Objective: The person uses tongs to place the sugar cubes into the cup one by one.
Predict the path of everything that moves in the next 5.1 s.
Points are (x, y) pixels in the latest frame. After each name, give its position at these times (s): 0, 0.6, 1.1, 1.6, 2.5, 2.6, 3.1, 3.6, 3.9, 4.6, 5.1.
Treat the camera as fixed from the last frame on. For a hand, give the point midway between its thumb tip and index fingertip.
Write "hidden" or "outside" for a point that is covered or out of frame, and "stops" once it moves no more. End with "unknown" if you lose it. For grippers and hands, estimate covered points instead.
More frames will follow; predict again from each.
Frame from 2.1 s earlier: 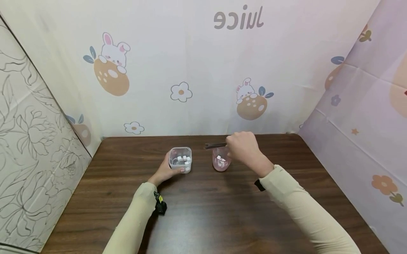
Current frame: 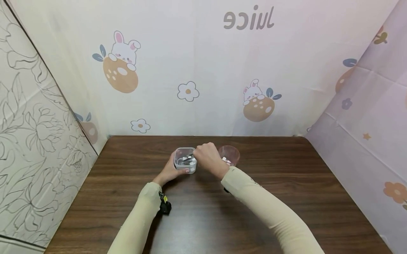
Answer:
metal tongs: (189, 159) (190, 159) (192, 159) (197, 154) (222, 144) (225, 143) (239, 147) (239, 153) (236, 155) (234, 154) (237, 148)
white sugar cube: (184, 159) (184, 159) (185, 160) (188, 155) (209, 143) (212, 142) (226, 146) (229, 154) (228, 155) stops
right hand: (207, 157) (207, 158) (209, 159) (216, 160) (245, 149) (250, 148) (261, 151) (259, 160) (255, 159) (252, 156) (259, 154)

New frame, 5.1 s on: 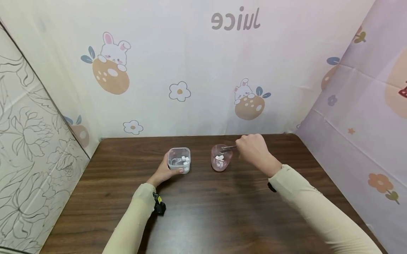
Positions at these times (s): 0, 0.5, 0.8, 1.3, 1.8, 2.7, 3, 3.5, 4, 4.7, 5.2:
metal tongs: (230, 148) (224, 147) (213, 148) (198, 150) (189, 154) (182, 158) (182, 158) (182, 159) (186, 156) (196, 153) (206, 149)
white sugar cube: (183, 158) (183, 158) (183, 158) (183, 158) (183, 158) hidden hidden (181, 158) (181, 157) (185, 154) (193, 151)
right hand: (251, 152) (249, 150) (236, 152) (219, 154) (209, 153) (199, 153) (198, 153) (198, 154) (204, 152) (216, 156) (227, 151)

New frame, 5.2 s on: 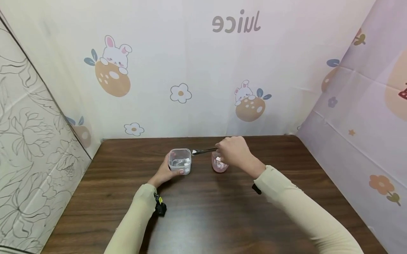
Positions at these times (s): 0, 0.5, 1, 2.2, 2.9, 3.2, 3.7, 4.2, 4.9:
metal tongs: (207, 150) (223, 148) (234, 148) (230, 156) (229, 155) (227, 150) (219, 143) (196, 147) (189, 158)
white sugar cube: (194, 152) (209, 147) (220, 148) (222, 157) (222, 159) hidden hidden hidden hidden
right hand: (228, 152) (241, 148) (251, 150) (246, 156) (243, 158) (247, 150) (240, 143) (215, 148) (200, 157)

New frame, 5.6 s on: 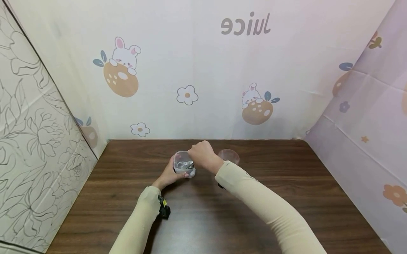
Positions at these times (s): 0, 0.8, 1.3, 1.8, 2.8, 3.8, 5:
metal tongs: (192, 164) (192, 164) (195, 158) (204, 150) (233, 150) (240, 158) (230, 148)
white sugar cube: hidden (189, 164) (188, 161) (193, 153) (218, 150) (230, 160) (231, 164)
right hand: (202, 161) (205, 158) (212, 154) (223, 151) (251, 150) (259, 157) (253, 149)

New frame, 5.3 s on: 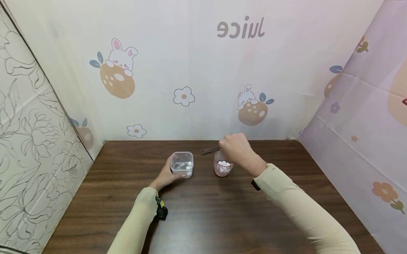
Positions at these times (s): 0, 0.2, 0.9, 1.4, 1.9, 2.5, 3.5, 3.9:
metal tongs: (212, 150) (202, 152) (189, 162) (189, 165) (189, 166) (189, 164) (194, 155) (205, 152)
white sugar cube: (189, 164) (189, 164) hidden hidden hidden (187, 165) (186, 158) (195, 154)
right hand: (234, 150) (223, 151) (203, 154) (200, 156) (199, 158) (202, 157) (215, 152) (228, 150)

